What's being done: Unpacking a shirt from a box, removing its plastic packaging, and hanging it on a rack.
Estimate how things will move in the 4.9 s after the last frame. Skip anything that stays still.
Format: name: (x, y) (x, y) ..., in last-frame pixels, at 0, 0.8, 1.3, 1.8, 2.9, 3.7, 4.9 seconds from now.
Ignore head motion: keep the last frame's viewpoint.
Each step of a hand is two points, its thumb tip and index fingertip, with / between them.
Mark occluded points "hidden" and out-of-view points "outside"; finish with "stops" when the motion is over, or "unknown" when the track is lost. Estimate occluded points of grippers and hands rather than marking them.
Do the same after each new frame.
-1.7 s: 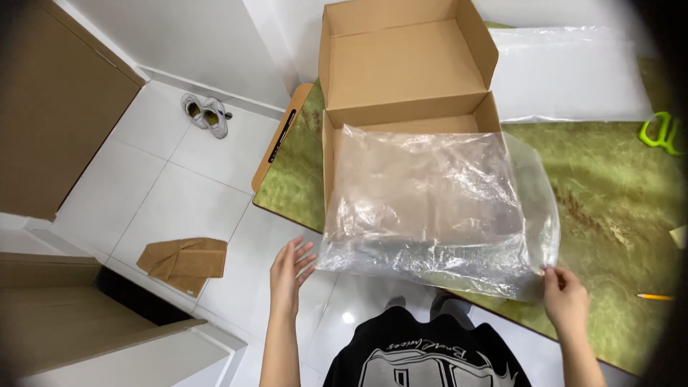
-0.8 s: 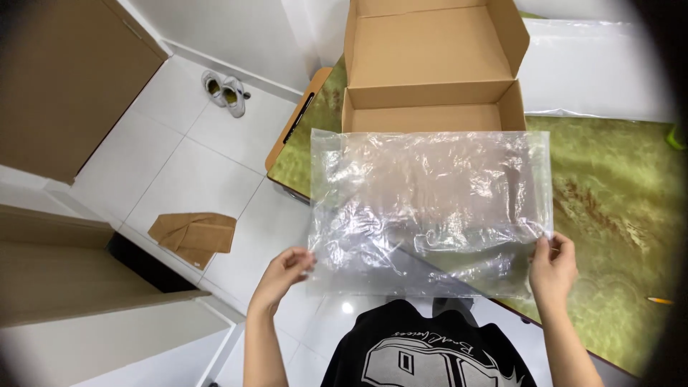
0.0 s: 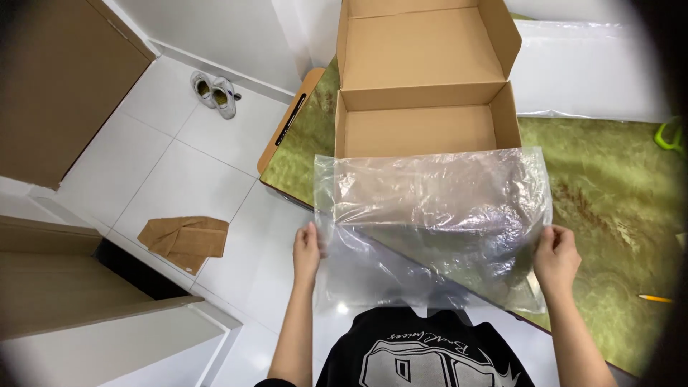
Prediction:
clear plastic zip bag: (432, 230) (430, 208) (431, 215) (409, 201) (417, 205) (419, 206) (410, 203)
left hand: (310, 222)/(318, 232) (302, 141)/(305, 147) (328, 185)/(328, 194) (298, 166)/(297, 169) (508, 265)/(508, 262) (484, 225)/(485, 234) (368, 163)/(371, 177)
right hand: (551, 228)/(548, 228) (558, 180)/(549, 183) (548, 212)/(530, 227) (533, 244)/(522, 250) (528, 259)/(527, 246) (488, 230)/(484, 222) (557, 203)/(557, 200)

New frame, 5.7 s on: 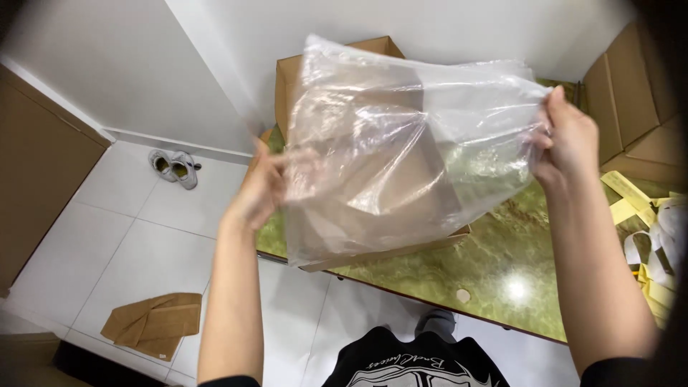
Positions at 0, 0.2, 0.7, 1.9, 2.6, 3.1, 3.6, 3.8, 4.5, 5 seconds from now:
clear plastic zip bag: (403, 151) (383, 178) (384, 204) (426, 225) (464, 229) (552, 92) (490, 109) (491, 107) (483, 93) (484, 89)
left hand: (278, 151)/(318, 157) (312, 181)/(325, 182) (298, 172)/(314, 172) (367, 221)/(364, 220) (434, 174)/(443, 169) (446, 118)/(445, 112) (391, 203)/(387, 200) (392, 200)/(388, 198) (396, 198)/(394, 193) (397, 200)/(398, 199)
right hand: (558, 91)/(536, 101) (520, 125)/(471, 142) (491, 165)/(478, 166) (482, 245)/(512, 233) (509, 233)/(499, 230) (552, 128)/(552, 127) (475, 131)/(478, 133) (478, 134)/(483, 140) (457, 119)/(447, 136) (449, 118)/(448, 120)

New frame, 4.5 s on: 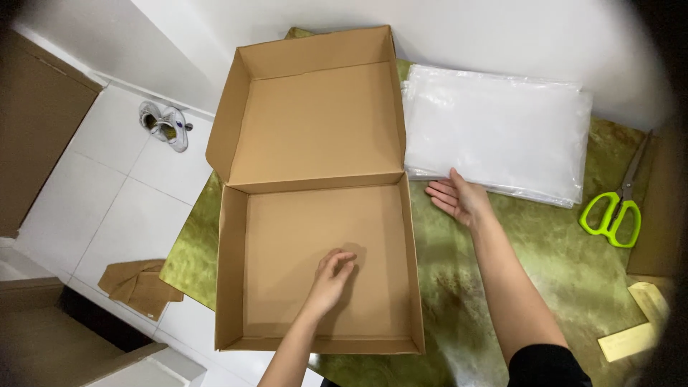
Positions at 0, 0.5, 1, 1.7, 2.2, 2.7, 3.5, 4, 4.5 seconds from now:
brown cardboard box with hinged lid: (316, 189) (316, 189) (316, 189) (316, 189) (320, 195) (319, 189) (328, 250) (304, 275) (309, 258)
left hand: (352, 264)/(353, 253) (354, 264)/(358, 257) (352, 265)/(357, 259) (352, 268)/(355, 261) (240, 274)/(230, 252) (232, 285)/(227, 267) (225, 258)/(226, 240) (215, 252)/(223, 252) (212, 288)/(219, 262)
right hand: (453, 168)/(439, 180) (445, 158)/(444, 160) (466, 149)/(458, 159) (468, 159)/(448, 180) (399, 112)/(410, 119) (409, 135)/(408, 150) (430, 227)/(435, 242) (389, 384)/(383, 373) (403, 347)/(394, 340)

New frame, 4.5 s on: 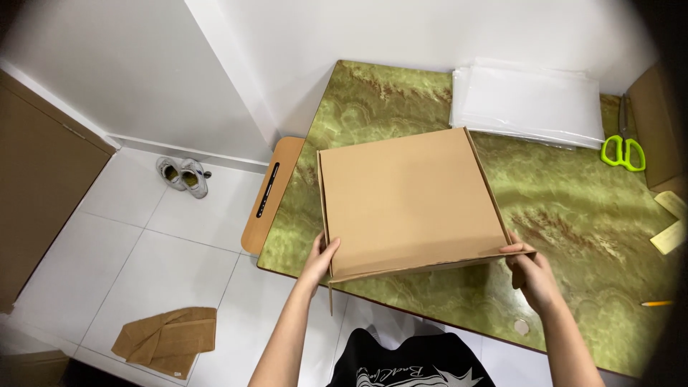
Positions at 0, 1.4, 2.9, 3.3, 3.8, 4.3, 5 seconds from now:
brown cardboard box with hinged lid: (411, 204) (433, 180) (425, 179) (423, 196) (664, 42) hidden hidden
left hand: (337, 237)/(323, 230) (278, 182)/(276, 156) (291, 171)/(289, 155) (311, 165)/(308, 152) (411, 117)/(398, 79) unknown
right hand: (512, 256)/(503, 252) (591, 174)/(587, 184) (562, 191)/(553, 174) (580, 224)/(566, 215) outside unknown

